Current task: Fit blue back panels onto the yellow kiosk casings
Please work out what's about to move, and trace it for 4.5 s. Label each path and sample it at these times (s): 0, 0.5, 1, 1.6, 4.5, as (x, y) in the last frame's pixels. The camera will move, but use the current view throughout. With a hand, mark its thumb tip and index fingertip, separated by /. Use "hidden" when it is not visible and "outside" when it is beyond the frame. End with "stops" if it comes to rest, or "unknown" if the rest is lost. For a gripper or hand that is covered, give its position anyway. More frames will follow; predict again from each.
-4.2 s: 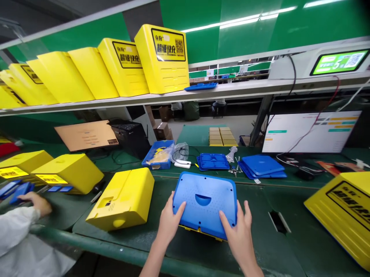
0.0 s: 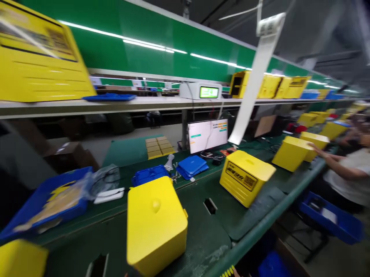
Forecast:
yellow kiosk casing: (21, 260) outside outside outside outside
blue back panel: (150, 175) (150, 175) (150, 175) (150, 175) (116, 181)

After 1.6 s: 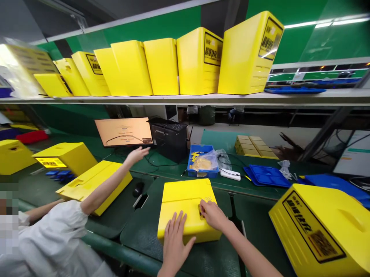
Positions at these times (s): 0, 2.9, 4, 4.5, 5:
yellow kiosk casing: (186, 208) (194, 201) (197, 241) stops
blue back panel: (267, 175) (256, 161) (194, 203) (193, 209) (193, 207)
left hand: (190, 234)/(187, 215) (174, 206)/(167, 191) (169, 206)/(160, 201) (169, 219)/(159, 213) (169, 219)/(159, 213)
right hand: (207, 213)/(204, 212) (258, 170)/(262, 171) (214, 203)/(224, 187) (215, 204)/(221, 189) (214, 202)/(221, 188)

